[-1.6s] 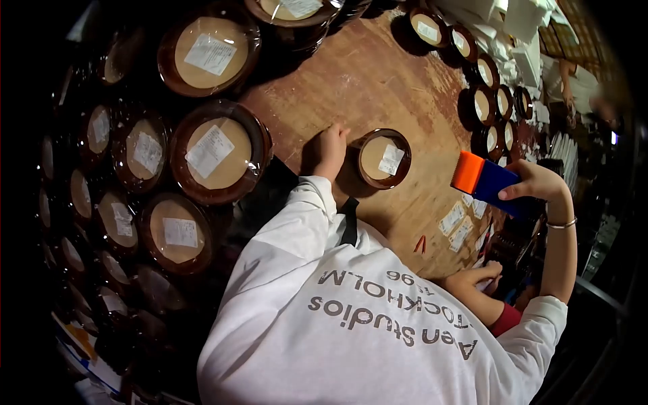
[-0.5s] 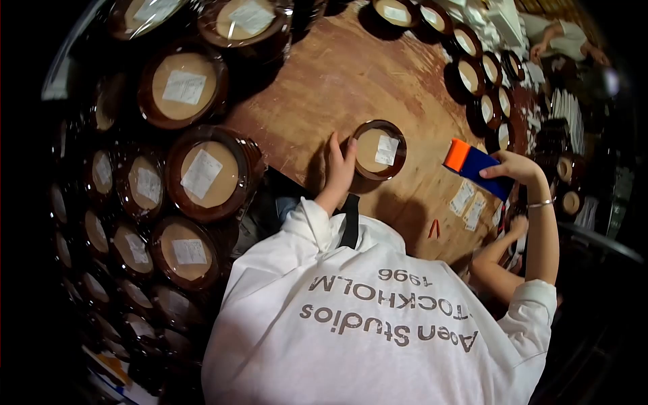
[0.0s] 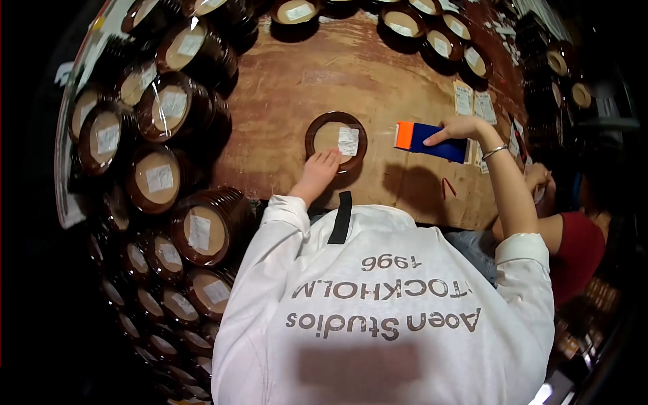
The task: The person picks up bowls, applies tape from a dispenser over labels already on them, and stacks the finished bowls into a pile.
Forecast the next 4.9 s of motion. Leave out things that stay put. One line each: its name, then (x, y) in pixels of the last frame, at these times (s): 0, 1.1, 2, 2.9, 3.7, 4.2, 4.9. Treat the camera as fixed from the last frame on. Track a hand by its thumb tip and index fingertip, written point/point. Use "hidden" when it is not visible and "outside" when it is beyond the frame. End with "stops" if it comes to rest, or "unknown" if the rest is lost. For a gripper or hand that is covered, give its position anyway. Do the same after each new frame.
blue and orange tape dispenser: (429, 141) (411, 144) (410, 167) (403, 151) (373, 166) (369, 199) (375, 181)
brown labeled bowl set: (336, 142) (336, 142) (333, 141) (325, 136) (336, 138) stops
left hand: (332, 168)/(337, 153) (366, 165)/(371, 148) (365, 160)/(368, 144) (320, 104)/(324, 116) (365, 135)/(368, 124) (344, 150)/(361, 150) (321, 143)/(325, 132)
right hand: (428, 145)/(439, 147) (376, 162)/(377, 154) (404, 172)/(419, 170) (411, 157)/(400, 158) (376, 189)/(372, 169) (376, 230)/(373, 195) (394, 209)/(389, 185)

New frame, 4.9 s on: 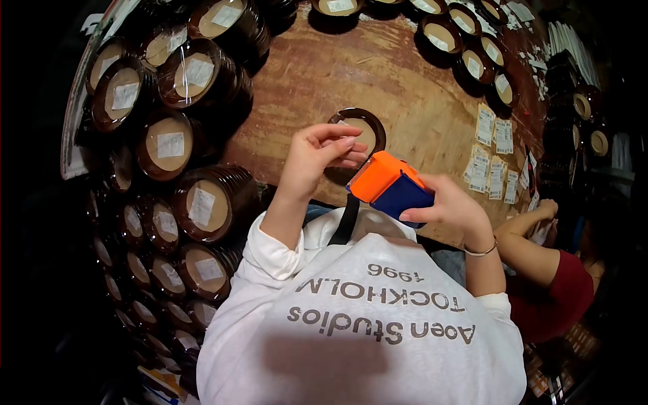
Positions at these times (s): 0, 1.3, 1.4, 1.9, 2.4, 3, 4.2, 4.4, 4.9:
blue and orange tape dispenser: (392, 188) (403, 95) (406, 95) (418, 102) (429, 106) (427, 103) (414, 190) (414, 189) (407, 149)
brown labeled bowl set: (356, 136) (356, 136) (356, 136) (356, 136) (356, 136) (353, 136) (351, 138) (346, 137) (352, 109)
left hand: (347, 141)/(352, 130) (323, 159)/(313, 154) (327, 156)/(315, 150) (326, 154)/(319, 147) (319, 154)/(308, 152) (324, 126)/(331, 134) (355, 174)/(356, 156) (345, 172)/(354, 156) (349, 119)/(343, 109)
right hand: (406, 220)/(404, 195) (416, 100)/(419, 81) (422, 102)/(423, 84) (435, 109)/(433, 94) (441, 114)/(446, 100) (434, 111)/(443, 106) (412, 191)/(416, 196) (412, 191)/(415, 197) (411, 146)/(403, 154)

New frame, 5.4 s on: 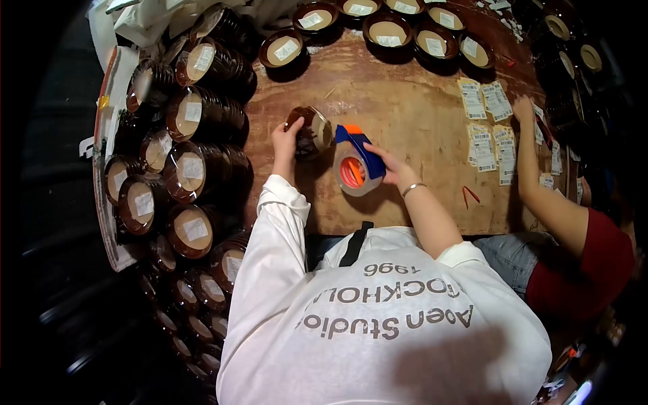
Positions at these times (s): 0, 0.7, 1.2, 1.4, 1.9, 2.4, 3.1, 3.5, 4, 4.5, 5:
blue and orange tape dispenser: (357, 159) (344, 165) (345, 153) (346, 139) (356, 171) (377, 192) (364, 184) (399, 151) (395, 160) stops
brown labeled bowl set: (309, 132) (297, 142) (303, 128) (312, 132) (320, 145) (316, 149) (312, 152) (310, 153) (314, 150) (313, 147) (171, 257)
left hand: (300, 120)/(299, 120) (278, 154)/(267, 150) (297, 138)/(305, 113) (300, 136)/(299, 113) (303, 136)/(295, 135) (294, 152)/(301, 151) (340, 167)/(327, 143) (336, 175)/(317, 145) (292, 163)/(299, 162) (299, 242)/(303, 234) (254, 294)/(257, 284)
right hand: (366, 146)/(358, 158) (349, 147)/(344, 160) (351, 135)/(340, 145) (353, 119)/(343, 129) (359, 155)/(352, 170) (372, 191)/(379, 196) (348, 183)/(359, 180) (384, 166)/(399, 161) (350, 170)/(359, 162) (330, 147)/(327, 147) (185, 242)/(186, 235)

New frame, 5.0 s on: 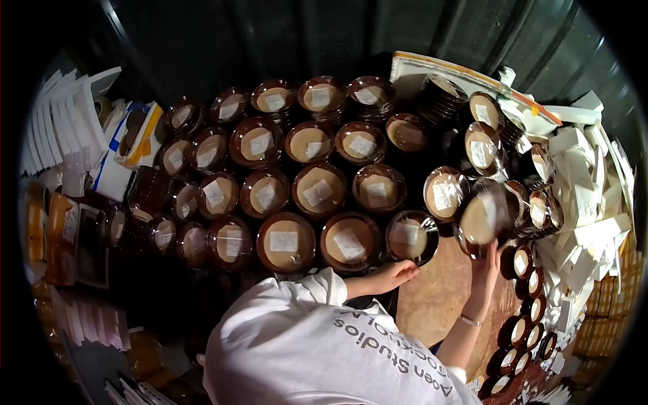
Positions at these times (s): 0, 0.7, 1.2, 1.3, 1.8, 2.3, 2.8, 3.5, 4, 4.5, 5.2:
brown labeled bowl set: (483, 218) (307, 134) (308, 130) (313, 131) hidden hidden hidden hidden hidden hidden hidden
brown labeled bowl set: (517, 330) (517, 330) (517, 330) (517, 330) (517, 330) (520, 331) (510, 321) (438, 311) (441, 312) (450, 317) (450, 316)
left hand: (414, 274)/(416, 273) (271, 190)/(267, 179) (305, 160)/(291, 131) (307, 160)/(294, 130) (474, 280)/(485, 245) (458, 332)/(468, 312) (461, 324)/(468, 307) (445, 292)/(443, 287) (443, 290)/(442, 291) (459, 294)/(459, 296) (491, 354)/(498, 350)
right hand: (494, 243)/(488, 235) (328, 127)/(327, 138) (334, 137)/(339, 148) (362, 150)/(355, 158) (491, 337)/(481, 323) (515, 332)/(505, 328) (502, 323)/(499, 322) (435, 320)/(429, 318) (450, 343)/(458, 352) (444, 347)/(448, 354) (449, 361)/(468, 355)

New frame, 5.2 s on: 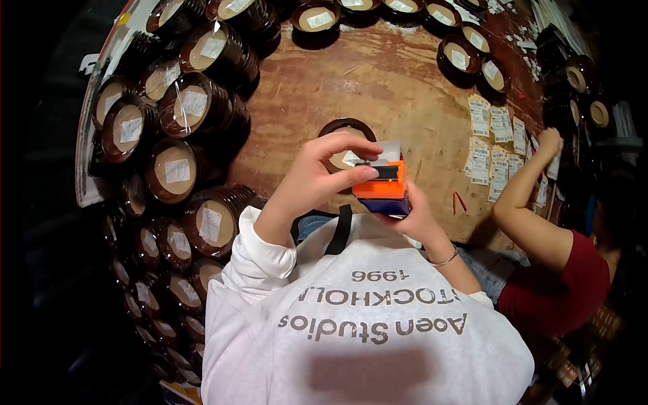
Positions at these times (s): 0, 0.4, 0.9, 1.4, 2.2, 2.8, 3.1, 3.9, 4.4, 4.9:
blue and orange tape dispenser: (383, 185) (384, 191) (434, 156) (386, 101) (419, 108) (429, 126) (431, 155) (398, 171) (411, 161) (427, 151)
left hand: (370, 179)/(377, 150) (342, 137)/(346, 136) (274, 134)/(278, 139) (314, 146)/(316, 150) (311, 144)/(316, 143) (366, 179)/(355, 142) (350, 173)/(357, 141) (374, 175)/(387, 158) (361, 182)/(365, 167) (361, 183)/(365, 169)
right hand: (378, 214)/(383, 181) (395, 231)/(387, 196) (450, 177)/(453, 151) (375, 107)/(394, 87) (415, 110)/(428, 88) (423, 131)/(439, 120) (432, 157)/(438, 162) (391, 172)/(402, 167) (377, 166)/(380, 156) (398, 174)/(403, 165)

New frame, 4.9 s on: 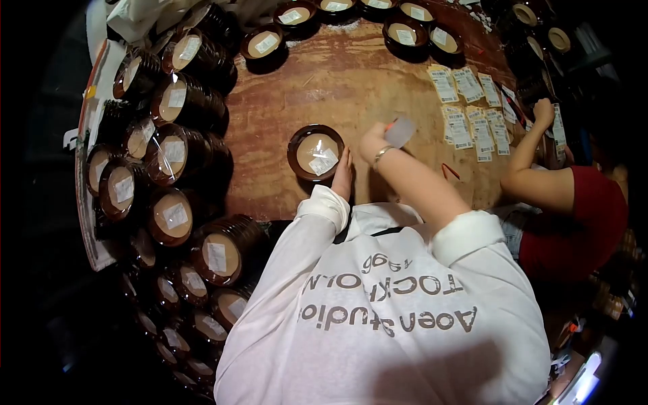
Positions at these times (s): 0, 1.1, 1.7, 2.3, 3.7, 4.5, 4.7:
blue and orange tape dispenser: (398, 132) (395, 146) (382, 143) (346, 188) (369, 112) (358, 115) (356, 118)
brown labeled bowl set: (316, 153) (296, 149) (312, 160) stops
left hand: (346, 181)/(346, 168) (289, 115)/(290, 129) (304, 126)/(307, 136) (313, 175)/(315, 162) (261, 178)/(266, 180) (290, 171)/(292, 173) (291, 172)/(292, 173)
right hand: (376, 162)/(379, 152) (413, 143)/(396, 151) (388, 157)/(374, 153) (360, 216)/(348, 191) (380, 116)/(381, 96) (360, 121)/(368, 99) (361, 123)/(368, 102)

